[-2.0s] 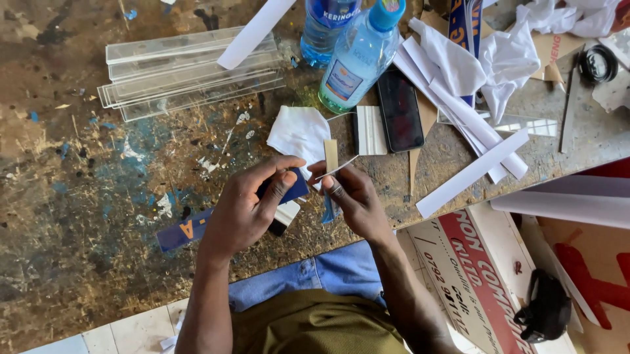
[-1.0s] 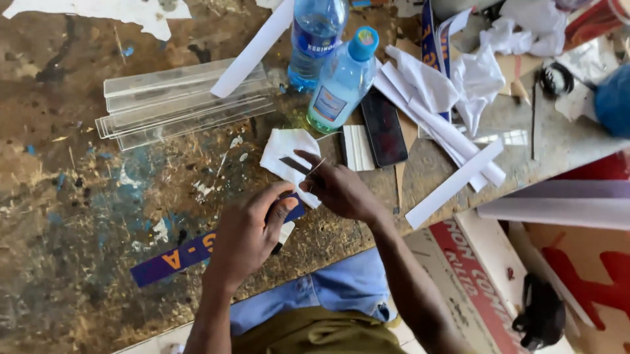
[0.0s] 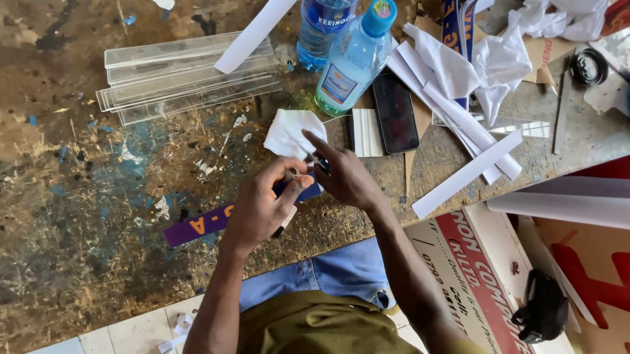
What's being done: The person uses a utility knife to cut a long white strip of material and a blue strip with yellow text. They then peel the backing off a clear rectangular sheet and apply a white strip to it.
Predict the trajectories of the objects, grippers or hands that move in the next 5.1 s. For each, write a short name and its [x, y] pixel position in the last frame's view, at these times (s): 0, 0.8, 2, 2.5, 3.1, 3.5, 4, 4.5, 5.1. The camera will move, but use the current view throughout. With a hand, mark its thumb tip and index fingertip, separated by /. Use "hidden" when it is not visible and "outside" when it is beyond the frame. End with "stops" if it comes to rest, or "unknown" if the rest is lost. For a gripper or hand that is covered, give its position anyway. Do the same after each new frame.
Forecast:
blue strip with yellow MFG - A text: [241, 211] [234, 217] [213, 222] [219, 216] [284, 189] [291, 153] [279, 114] [274, 144] [373, 141]
blue utility knife: [323, 165] [333, 159] [344, 167] [334, 158] stops
large crumpled white cloth: [479, 64] [479, 64] [479, 64] [479, 64] [479, 64] [479, 64] [479, 64] [479, 64] [499, 94]
thin white offcut sliver: [295, 174] [277, 181] stops
left hand: [310, 175]/[310, 171] [312, 210]/[316, 168] [276, 199]/[277, 167] [276, 175]/[277, 145] [262, 129]/[255, 91] [249, 179]/[249, 131] [307, 224]/[282, 156] [294, 192]/[300, 182] [374, 173]/[380, 153]
right hand: [320, 175]/[304, 131] [304, 152]/[312, 150] [313, 145]/[287, 135] [304, 173]/[286, 161] [280, 200]/[267, 204] [297, 164]/[278, 174] [290, 156]/[284, 115] [371, 130]/[373, 113] [508, 116]/[514, 113]

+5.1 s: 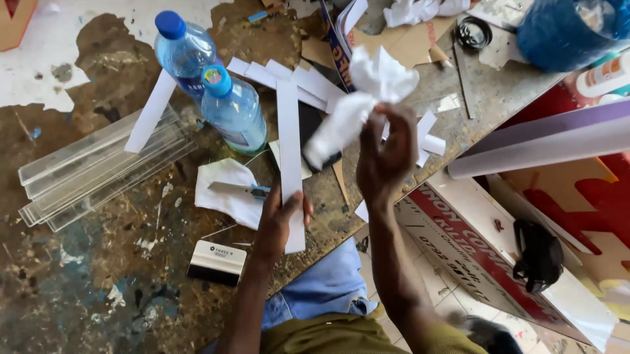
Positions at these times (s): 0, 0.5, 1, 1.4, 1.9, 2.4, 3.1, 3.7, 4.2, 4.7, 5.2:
blue strip with yellow MFG - A text: [290, 165] [314, 130] [357, 133] [376, 128] [356, 164] [335, 122] [384, 121] [385, 114] [353, 121] [356, 112] [359, 120]
large crumpled white cloth: [364, 96] [342, 137] [349, 132] [347, 129] [367, 113] [397, 106] [361, 124] [347, 114] [358, 146] [349, 149] [339, 175]
left hand: [300, 194]/[302, 173] [313, 175]/[323, 185] [327, 191]/[335, 177] [337, 183]/[344, 198] [328, 218]/[324, 228] [317, 180]/[328, 203] [356, 175]/[361, 192] [349, 138]/[334, 117] [319, 125]/[343, 110] [345, 107]/[331, 77] [366, 72]/[374, 96]
right hand: [373, 115]/[376, 111] [333, 173]/[325, 164] [344, 164]/[337, 161] [343, 159]/[339, 159] [380, 108]/[377, 106] [434, 104]/[398, 98] [420, 123]/[377, 116] [378, 121]/[366, 123] [351, 135]/[344, 138] [364, 124]/[346, 134] [360, 126]/[347, 141]

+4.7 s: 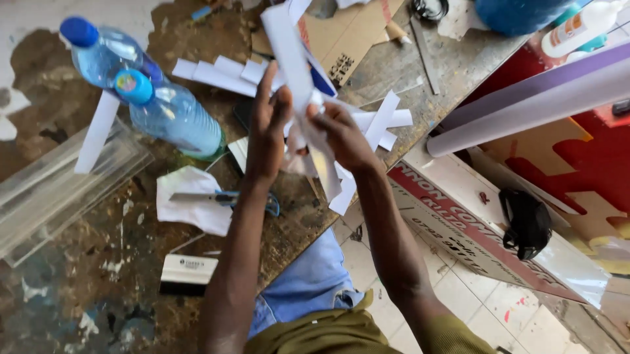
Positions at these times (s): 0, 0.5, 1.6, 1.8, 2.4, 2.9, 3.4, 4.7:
blue strip with yellow MFG - A text: [300, 98] [307, 106] [285, 118] [259, 144] [130, 240] [184, 208] [186, 223] [170, 227]
large crumpled white cloth: [307, 138] [301, 167] [319, 154] [337, 112] [331, 106] stops
left hand: [283, 95]/[273, 63] [306, 54]/[322, 79] [264, 54]/[293, 63] [244, 104]/[273, 98] [69, 243]/[90, 212] [142, 222]/[125, 212] [215, 213]/[217, 190] [214, 239]/[221, 217]
right hand: [308, 110]/[294, 123] [308, 113]/[299, 130] [353, 114]/[338, 130] [416, 36]/[398, 23] [238, 247]/[219, 224] [258, 192]/[257, 195] [259, 197]/[256, 200] [246, 205]/[240, 208]

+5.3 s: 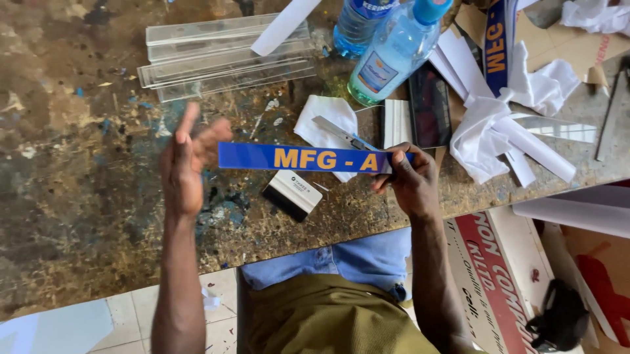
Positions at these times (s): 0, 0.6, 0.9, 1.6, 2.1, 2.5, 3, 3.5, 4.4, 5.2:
blue strip with yellow MFG - A text: [315, 159] [295, 149] [226, 159] [171, 157] [151, 164] stops
large crumpled white cloth: [497, 116] [497, 116] [497, 116] [497, 116] [497, 116] [497, 116] [497, 116] [497, 116] [518, 99] [455, 129]
white squeegee with black felt edge: [292, 195] [292, 195] [292, 195] [292, 195] [292, 195] [292, 195] [292, 192] [313, 191] [307, 188] [307, 188]
left hand: [176, 139]/[192, 107] [191, 170]/[194, 159] [126, 194]/[119, 187] [79, 180]/[67, 170] [94, 179]/[83, 170] [209, 181]/[223, 166] [279, 195]/[275, 174] [320, 180]/[322, 165] [475, 131]/[478, 118] [512, 152]/[545, 144]
right hand: [397, 153]/[383, 158] [381, 138]/[373, 128] [295, 146]/[297, 137] [242, 156]/[238, 132] [233, 156]/[231, 140] [294, 187]/[287, 177] [292, 206]/[306, 167] [347, 181]/[351, 162] [491, 136]/[497, 116] [476, 139]/[514, 113]

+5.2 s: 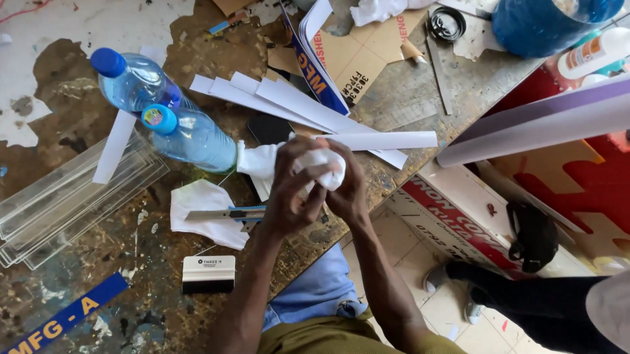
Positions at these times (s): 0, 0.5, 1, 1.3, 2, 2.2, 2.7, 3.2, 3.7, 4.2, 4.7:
large crumpled white cloth: [300, 165] [398, 32] [373, 36] stops
white squeegee with black felt edge: [209, 274] [209, 274] [209, 274] [209, 274] [209, 274] [209, 274] [209, 274] [207, 278] [214, 264] [219, 270] [283, 211]
clear acrylic strip: [404, 111] [404, 111] [404, 111] [404, 111] [387, 126] [385, 130] [231, 236] [206, 210] [208, 216] [231, 235] [290, 154]
curled white backing strip: [379, 141] [379, 141] [375, 142] [378, 139] [387, 129] [382, 134] [208, 258] [193, 199] [212, 209] [242, 217] [303, 180]
left hand: [328, 180]/[338, 169] [289, 163]/[288, 146] [306, 172]/[308, 162] [325, 159]/[326, 132] [326, 150]/[334, 139] [323, 152]/[328, 151] [130, 311]/[136, 312] [212, 302]/[191, 289] [222, 284]/[177, 259] [215, 288]/[191, 265] [216, 237]/[212, 238]
right hand: [309, 175]/[323, 141] [363, 94]/[406, 61] [341, 143]/[337, 124] [336, 150]/[333, 142] [339, 148]/[335, 134] [335, 146]/[337, 149] [251, 222]/[246, 226] [227, 251]/[233, 249] [235, 253]/[238, 245] [250, 261]/[252, 251] [293, 215]/[296, 209]

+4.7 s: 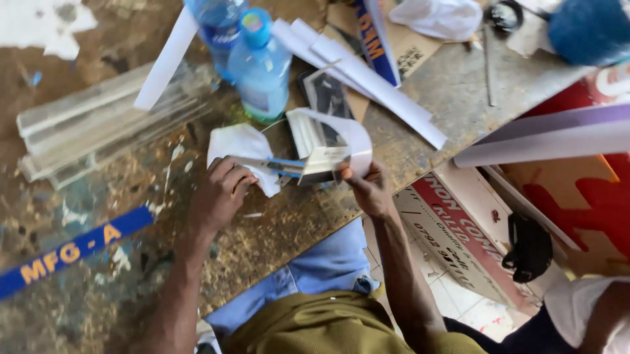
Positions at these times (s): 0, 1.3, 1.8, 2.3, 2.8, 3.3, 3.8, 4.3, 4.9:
white squeegee with black felt edge: [323, 165] [391, 122] [396, 116] [376, 131] [361, 156] [368, 147] [378, 142] [373, 144] [348, 158]
clear acrylic strip: [335, 113] [435, 100] [442, 79] [393, 90] [379, 82] [392, 72] [409, 77] [402, 85] [361, 104]
curled white backing strip: [352, 136] [429, 117] [434, 123] [412, 125] [401, 116] [411, 111] [426, 113] [422, 116] [383, 125]
left hand: [256, 177]/[251, 178] [392, 110]/[391, 107] [398, 136]/[392, 127] [370, 125]/[368, 125] [362, 129]/[364, 137] [363, 137]/[363, 144] [359, 151]/[359, 160] [354, 159]/[352, 165] [353, 139]/[350, 148]
right hand: [340, 168]/[341, 163] [404, 143]/[401, 140] [411, 138]/[404, 137] [387, 151]/[384, 148] [378, 147]/[376, 147] [381, 137]/[380, 137] [397, 131]/[398, 132] [396, 142]/[389, 140] [364, 156]/[357, 151]

